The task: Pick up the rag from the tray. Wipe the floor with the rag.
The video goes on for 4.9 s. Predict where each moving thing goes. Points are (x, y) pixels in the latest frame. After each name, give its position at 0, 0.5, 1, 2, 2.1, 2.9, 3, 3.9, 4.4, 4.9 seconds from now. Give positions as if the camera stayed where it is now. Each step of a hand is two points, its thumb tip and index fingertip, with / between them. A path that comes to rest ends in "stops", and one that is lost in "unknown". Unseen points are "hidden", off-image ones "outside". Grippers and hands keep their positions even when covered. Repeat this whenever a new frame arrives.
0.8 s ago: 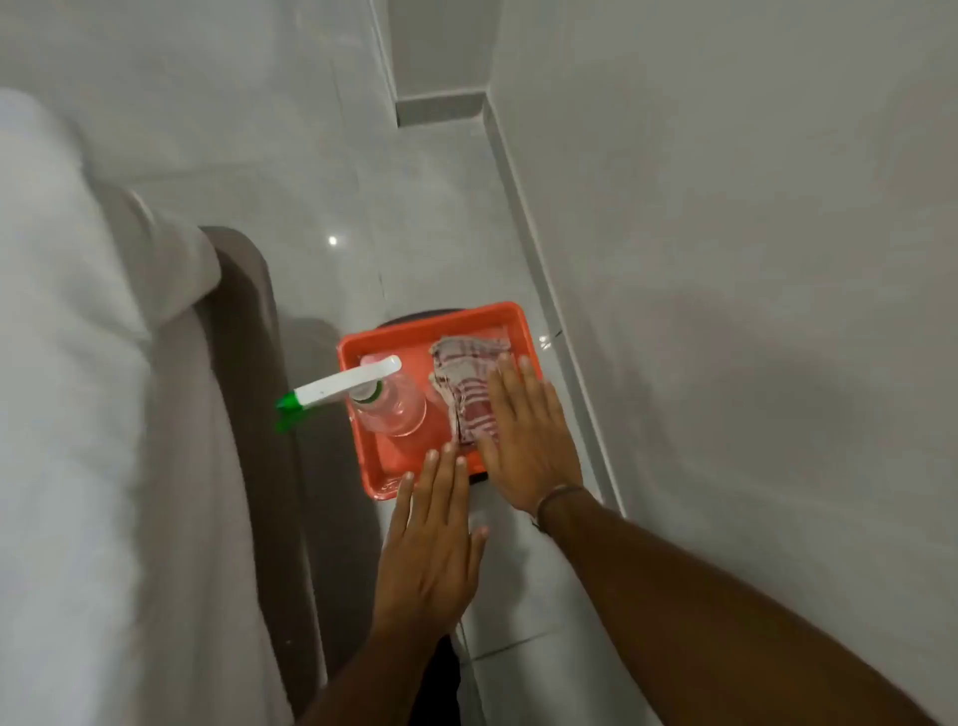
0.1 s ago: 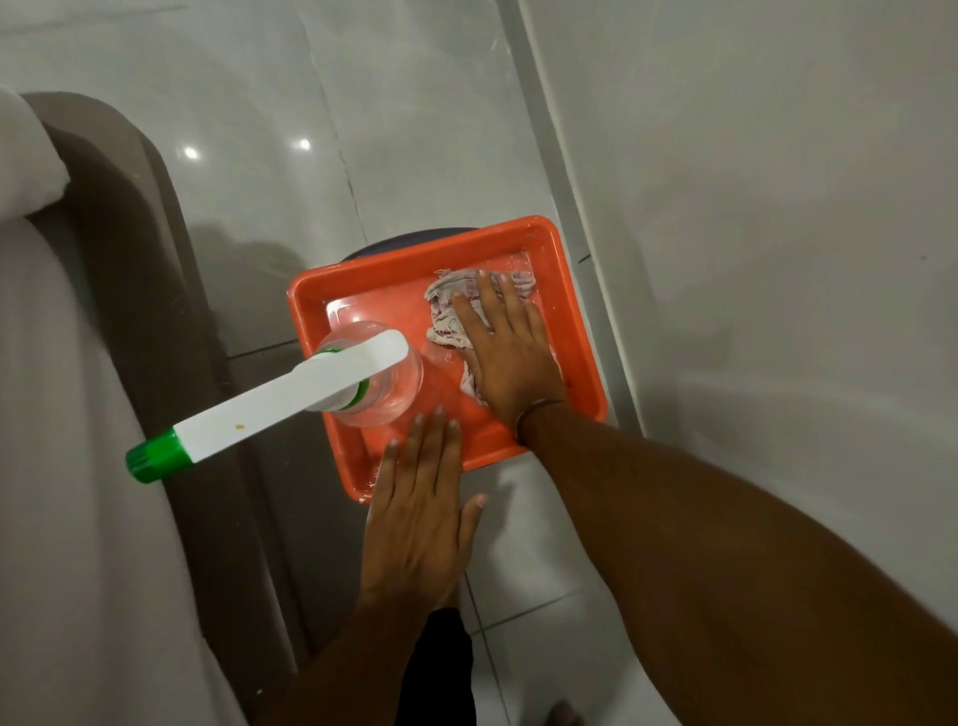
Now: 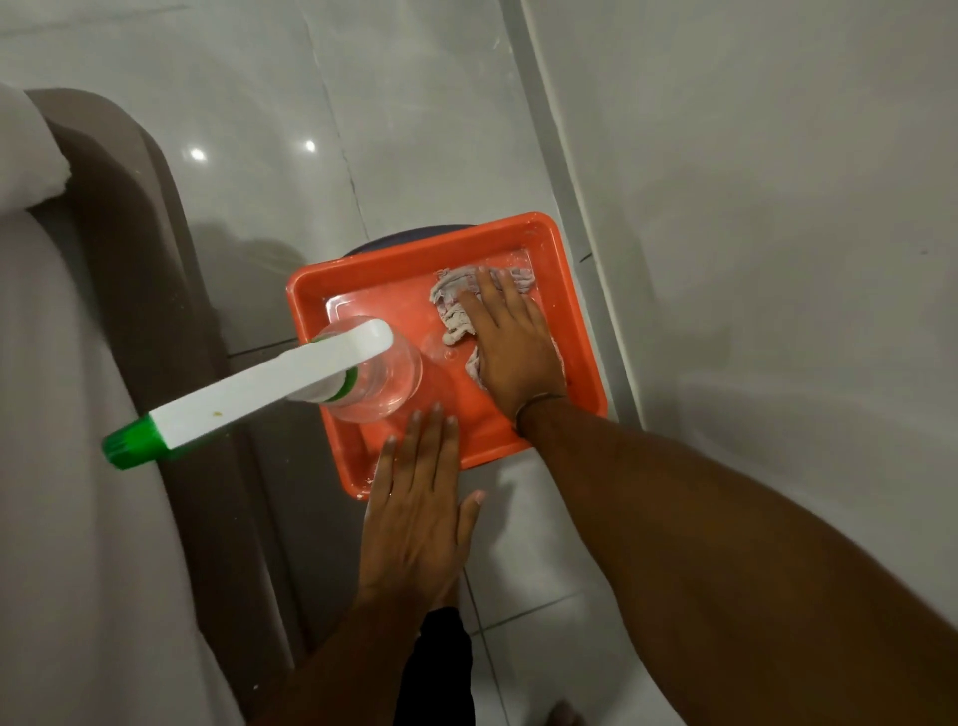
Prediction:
red and white striped rag: (484, 316) (530, 319) (663, 567) (581, 431) (582, 430) (605, 493) (611, 514) (608, 498) (604, 476) (602, 471)
left hand: (472, 479)/(440, 418) (501, 506)/(459, 440) (564, 578)/(526, 524) (529, 505)/(504, 469) stops
right hand: (476, 344)/(468, 282) (558, 327)/(552, 270) (679, 562)/(666, 517) (571, 444)/(581, 407) (575, 442)/(583, 405) (608, 514)/(617, 477) (611, 535)/(624, 497) (595, 516)/(616, 472) (596, 499)/(616, 461) (587, 484)/(613, 450)

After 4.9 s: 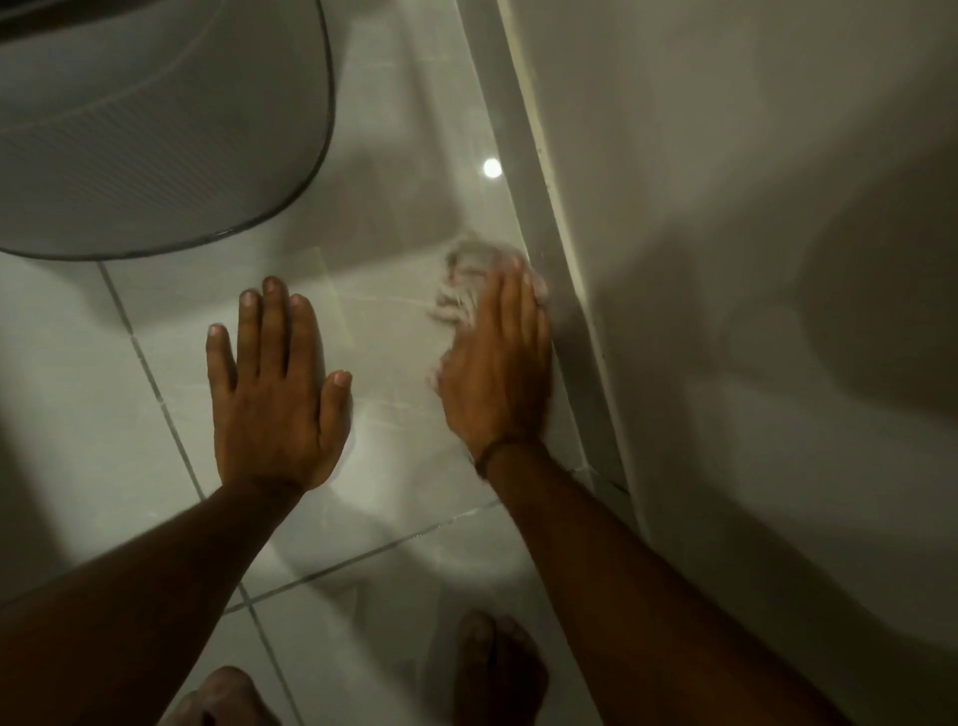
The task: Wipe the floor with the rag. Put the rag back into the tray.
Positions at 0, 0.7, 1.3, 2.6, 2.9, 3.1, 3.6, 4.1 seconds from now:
red and white striped rag: (479, 299) (458, 232) (532, 502) (509, 416) (477, 320) (506, 417) (572, 605) hidden
left hand: (335, 369)/(283, 296) (336, 369)/(284, 296) (333, 371)/(284, 296) (332, 370)/(282, 296) (334, 371)/(285, 295) (334, 372)/(281, 299) (251, 618)/(172, 498) unknown
right hand: (453, 326)/(501, 261) (437, 282)/(489, 215) (527, 540)/(549, 473) (495, 435)/(521, 369) (481, 357)/(493, 289) (511, 454)/(515, 385) (579, 624)/(577, 549) unknown

